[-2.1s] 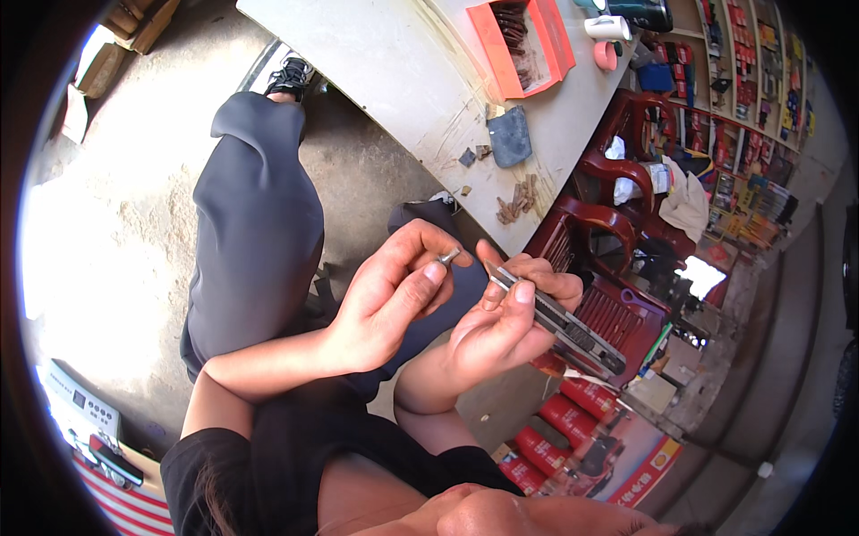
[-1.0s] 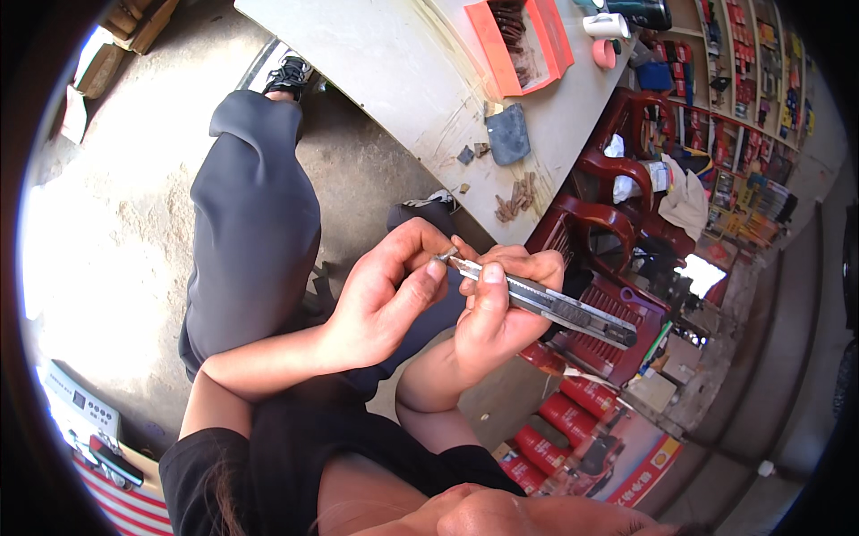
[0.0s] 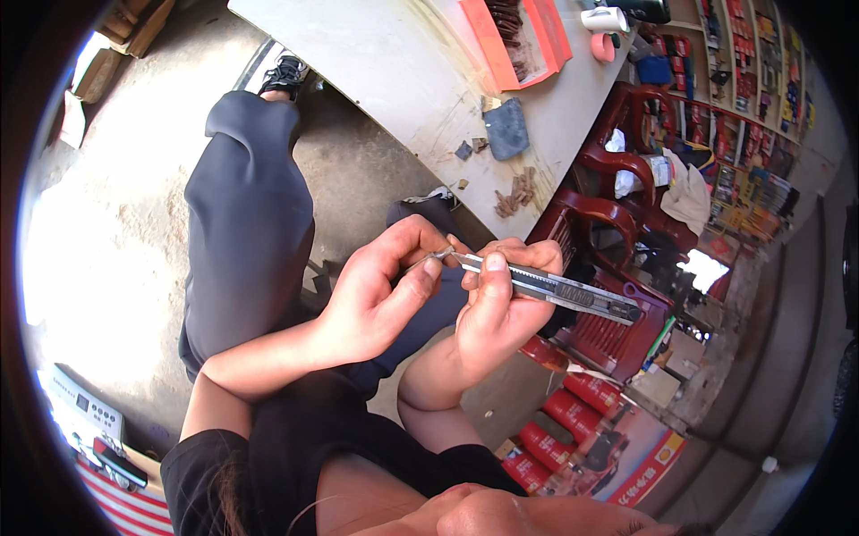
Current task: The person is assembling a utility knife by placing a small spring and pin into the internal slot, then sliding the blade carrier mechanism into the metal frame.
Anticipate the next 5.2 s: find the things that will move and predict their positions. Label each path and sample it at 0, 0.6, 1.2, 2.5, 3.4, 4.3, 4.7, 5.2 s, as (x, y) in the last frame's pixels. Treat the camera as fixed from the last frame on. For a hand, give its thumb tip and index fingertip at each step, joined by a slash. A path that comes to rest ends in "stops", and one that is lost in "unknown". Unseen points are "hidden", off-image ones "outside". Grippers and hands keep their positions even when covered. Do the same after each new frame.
metal utility knife: (548, 287) (546, 287) (543, 297) (546, 311) (545, 315) stops

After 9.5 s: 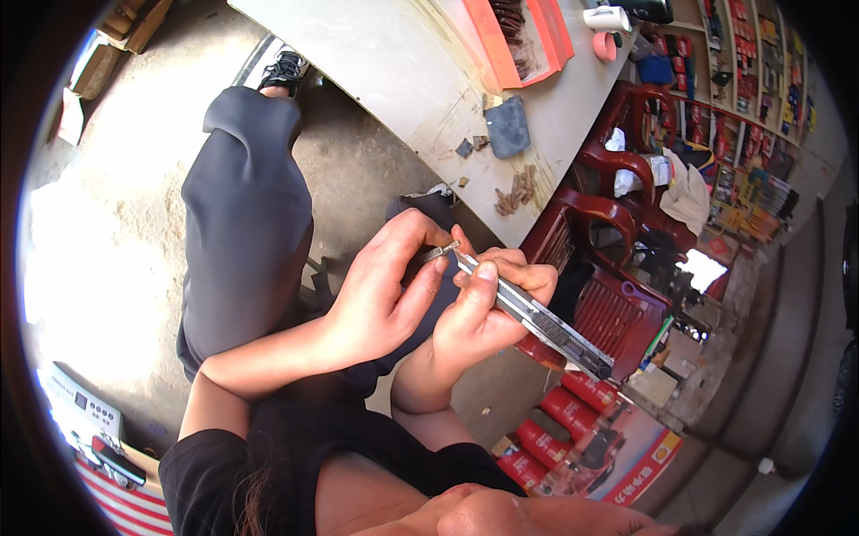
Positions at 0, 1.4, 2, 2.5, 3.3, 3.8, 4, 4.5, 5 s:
metal utility knife: (536, 315) (537, 312) (537, 312) (552, 323) (472, 417) (490, 436) (481, 426) (453, 435) (453, 433)
slim gray metal tool: (432, 255) (434, 253) (435, 253) (432, 279) (392, 296) (413, 312) (410, 310) (414, 315) (416, 314)
left hand: (438, 264)/(440, 246) (437, 259)/(443, 250) (440, 262)/(443, 250) (445, 298)/(445, 280) (394, 215)/(424, 282) (424, 229)/(442, 308) (422, 226)/(437, 308) (432, 234)/(429, 318) (435, 233)/(432, 314)
right hand: (489, 256)/(498, 272) (489, 255)/(500, 270) (489, 255)/(501, 270) (539, 292)/(531, 292) (425, 413)/(440, 374) (444, 416)/(466, 380) (436, 401)/(462, 378) (407, 379)/(443, 379) (412, 377)/(445, 376)

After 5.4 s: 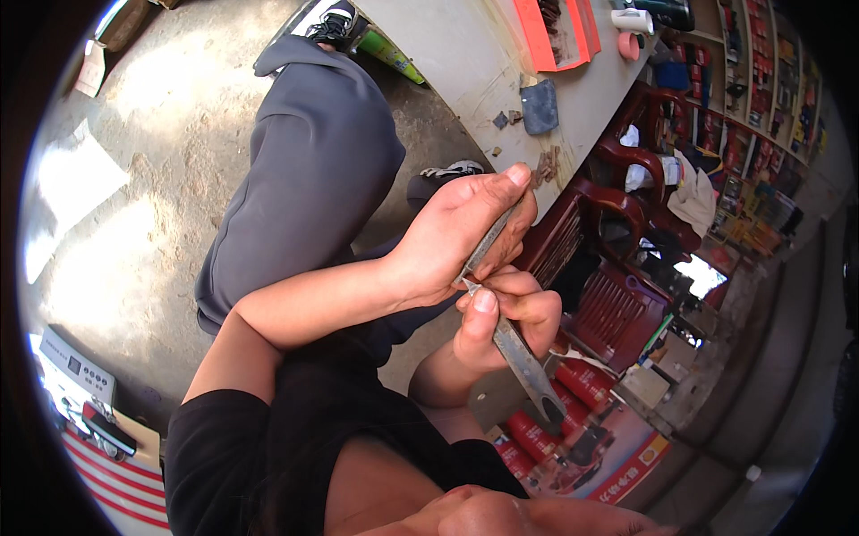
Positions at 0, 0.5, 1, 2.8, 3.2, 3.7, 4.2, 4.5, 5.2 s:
left hand: (515, 161)/(509, 231) (513, 163)/(507, 230) (515, 169)/(506, 233) (514, 168)/(506, 229) (518, 168)/(523, 240) (515, 168)/(526, 239) (511, 164)/(512, 234) stops

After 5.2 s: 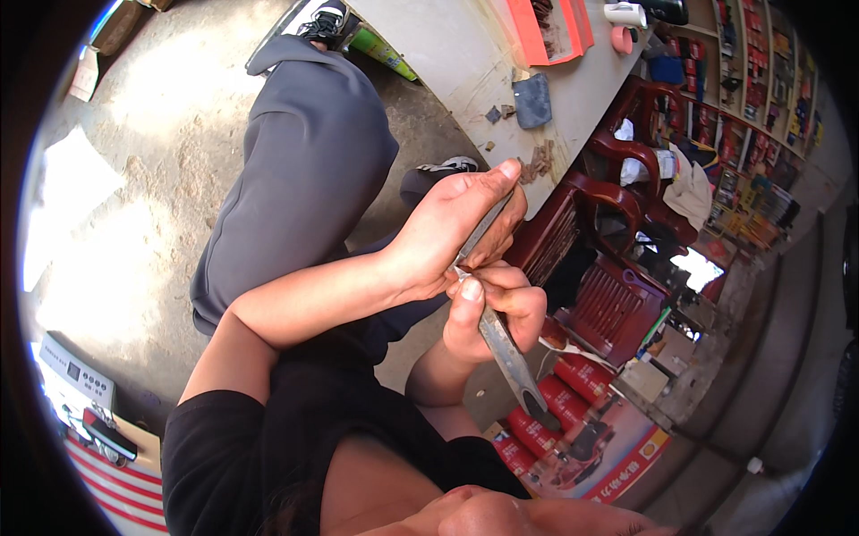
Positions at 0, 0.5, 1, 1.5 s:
left hand: (508, 157)/(502, 226) (509, 159)/(499, 223) (509, 156)/(519, 226) (509, 155)/(529, 224)

